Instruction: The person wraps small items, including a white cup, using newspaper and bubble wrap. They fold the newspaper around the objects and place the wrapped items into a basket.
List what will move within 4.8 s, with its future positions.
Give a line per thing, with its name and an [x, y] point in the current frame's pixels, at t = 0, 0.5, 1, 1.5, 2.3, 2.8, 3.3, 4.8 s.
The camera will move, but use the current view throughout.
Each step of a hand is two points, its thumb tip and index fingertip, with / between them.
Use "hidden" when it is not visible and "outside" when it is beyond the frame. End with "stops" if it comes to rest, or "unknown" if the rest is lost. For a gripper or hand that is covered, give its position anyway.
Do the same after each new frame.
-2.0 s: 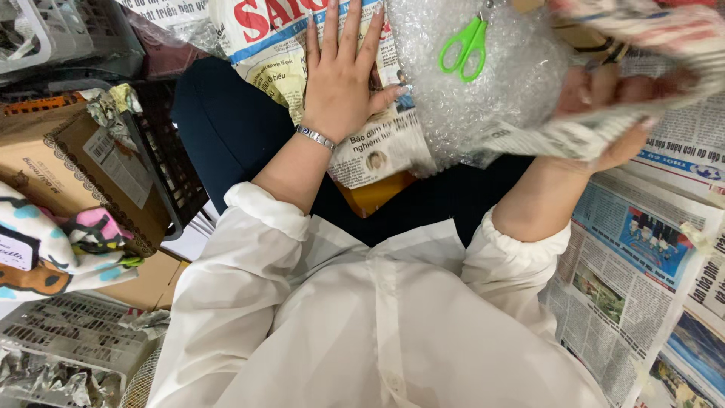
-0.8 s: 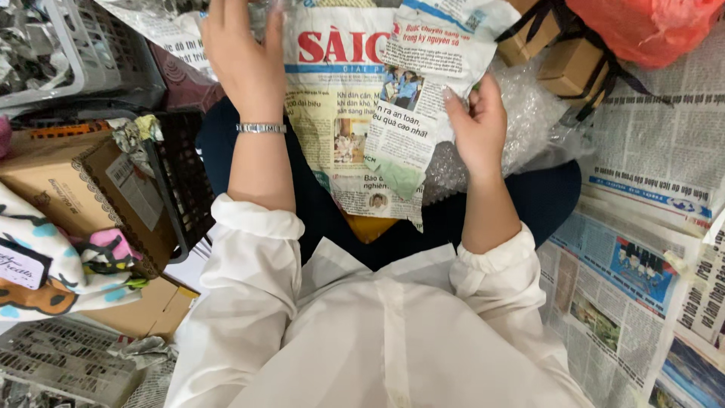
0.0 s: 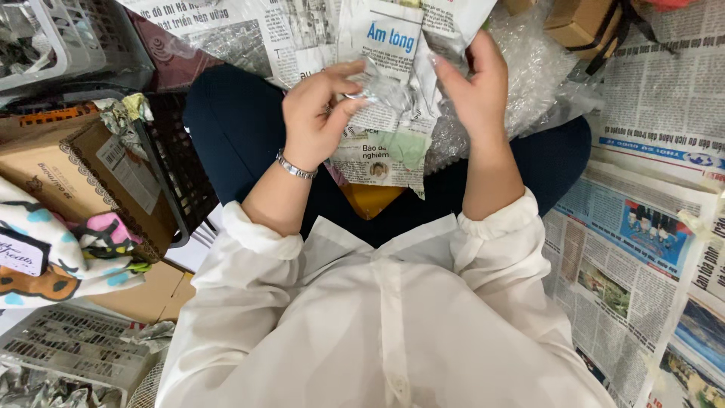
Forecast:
torn newspaper strip: [442, 57] [476, 75] [508, 76] [436, 51] [428, 59] [422, 75] [421, 73] [421, 66]
small item in clear wrap: [379, 96] [391, 88] [381, 63] [342, 56] [416, 104] [429, 108] [426, 108] hidden
folded Ấm lòng newspaper piece: [383, 48] [290, 33] stops
left hand: [363, 99]/[350, 93] [375, 85]/[369, 83] [347, 54]/[347, 60] [315, 45]/[315, 52] [399, 107]/[382, 103] [402, 149]/[415, 117] [395, 142]/[419, 99] [386, 87]/[389, 96]
right hand: [438, 57]/[451, 27] [527, 63]/[531, 69] [425, 93]/[430, 95] [439, 107]/[443, 80] [434, 131]/[435, 76] [456, 102]/[445, 79] [443, 137]/[444, 74] [438, 104]/[450, 56]

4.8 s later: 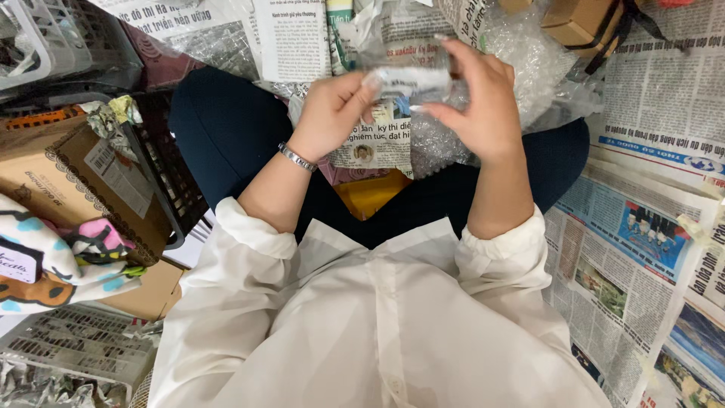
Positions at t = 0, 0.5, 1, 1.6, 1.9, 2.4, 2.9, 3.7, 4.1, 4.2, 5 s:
torn newspaper strip: [415, 62] [414, 66] [418, 63] [420, 55] [422, 56] [418, 63] [412, 60] [399, 67] stops
left hand: [378, 84]/[382, 94] [388, 95]/[372, 113] [392, 111]/[394, 78] [375, 83]/[405, 59] [385, 87]/[398, 61] [387, 89]/[390, 71] [387, 82]/[384, 65] [379, 103]/[383, 75] [376, 101]/[380, 59] [370, 105]/[379, 57] [374, 94]/[373, 55]
right hand: [432, 101]/[444, 52] [443, 96]/[432, 70] [438, 74]/[447, 50] [431, 106]/[435, 71] [431, 101]/[434, 61] [425, 114]/[430, 69] [429, 98]/[437, 71] [424, 105]/[428, 71] [424, 96]/[430, 63] [424, 91]/[430, 58] [429, 97]/[435, 62]

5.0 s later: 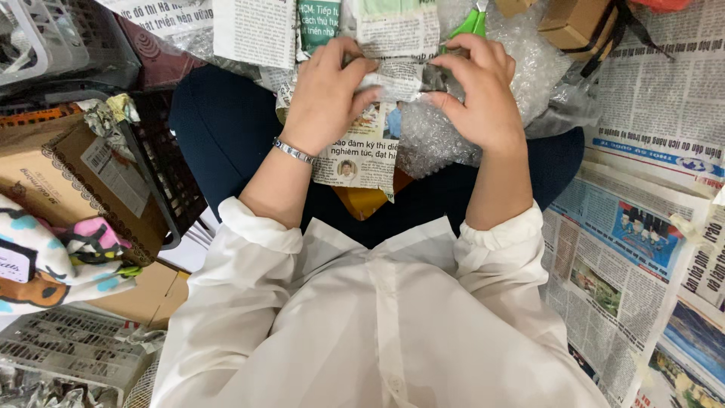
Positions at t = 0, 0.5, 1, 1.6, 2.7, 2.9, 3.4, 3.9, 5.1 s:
torn newspaper strip: [397, 70] [402, 72] [404, 66] [403, 75] [404, 61] [404, 61] [380, 54] [340, 88] [349, 102]
left hand: [376, 98]/[375, 60] [378, 98]/[379, 65] [377, 104]/[394, 64] [377, 111]/[387, 63] [368, 83]/[383, 46] [368, 83]/[383, 42] [372, 86]/[315, 27] [340, 71]/[340, 48] [375, 111]/[373, 98]
right hand: [429, 101]/[436, 67] [424, 114]/[434, 67] [419, 100]/[431, 49] [421, 93]/[430, 57] [413, 97]/[430, 41] [416, 91]/[427, 46] [404, 99]/[426, 59] [367, 127]/[376, 93] [359, 147]/[370, 88]

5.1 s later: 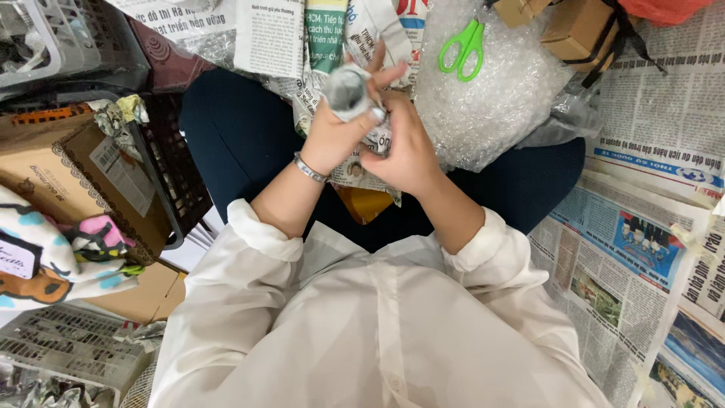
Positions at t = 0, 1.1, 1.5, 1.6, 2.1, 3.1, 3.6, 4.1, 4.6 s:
torn newspaper strip: [356, 104] [364, 127] [364, 126] [366, 130] [366, 141] [433, 78] hidden hidden hidden
left hand: [381, 113]/[379, 101] [387, 159]/[385, 140] [386, 142]/[381, 119] [383, 129]/[377, 116] [387, 127]/[378, 133] [398, 103]/[393, 49] [400, 95]/[402, 70] [392, 87]/[393, 66] [404, 105]/[388, 33]
right hand: [363, 149]/[377, 91] [356, 183]/[350, 150] [362, 171]/[352, 140] [362, 170]/[356, 140] [359, 176]/[356, 160] [407, 98]/[411, 88] unknown

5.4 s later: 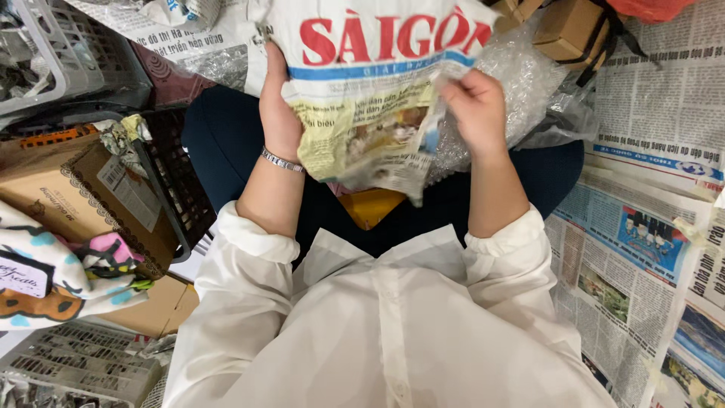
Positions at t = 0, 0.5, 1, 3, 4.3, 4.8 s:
Sài Gòn newspaper sheet: [374, 96] [395, 90] [387, 80] [387, 72] [383, 69] [390, 72]
left hand: [269, 51]/[308, 31] [283, 45]/[308, 51] [267, 36]/[282, 30] unknown
right hand: [438, 81]/[437, 66] [481, 56]/[471, 53] [475, 54]/[466, 60] [448, 54]/[452, 61] [442, 57]/[445, 59] [443, 58]/[445, 53]

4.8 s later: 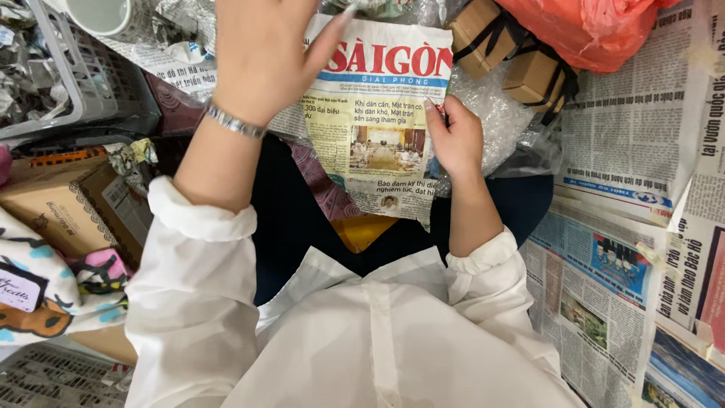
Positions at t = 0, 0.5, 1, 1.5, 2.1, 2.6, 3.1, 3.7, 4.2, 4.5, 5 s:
Sài Gòn newspaper sheet: [379, 116] [374, 116] [381, 113] [379, 113] [365, 117] [359, 119] [362, 118] [379, 108] [395, 110] [406, 116] [398, 120]
white printed mug: [108, 14] [128, 30] [83, 55] [383, 160] [400, 147] [396, 142] [391, 137] [394, 145] [401, 139] hidden hidden
right hand: [427, 104]/[428, 100] [429, 102]/[433, 108] [441, 101]/[442, 104] [445, 98]/[442, 93] [400, 224]/[395, 178] [405, 192]/[409, 151] [402, 168]/[404, 132] [403, 175]/[411, 126] [411, 153]/[415, 120] [424, 137]/[437, 99] [398, 174]/[414, 126]

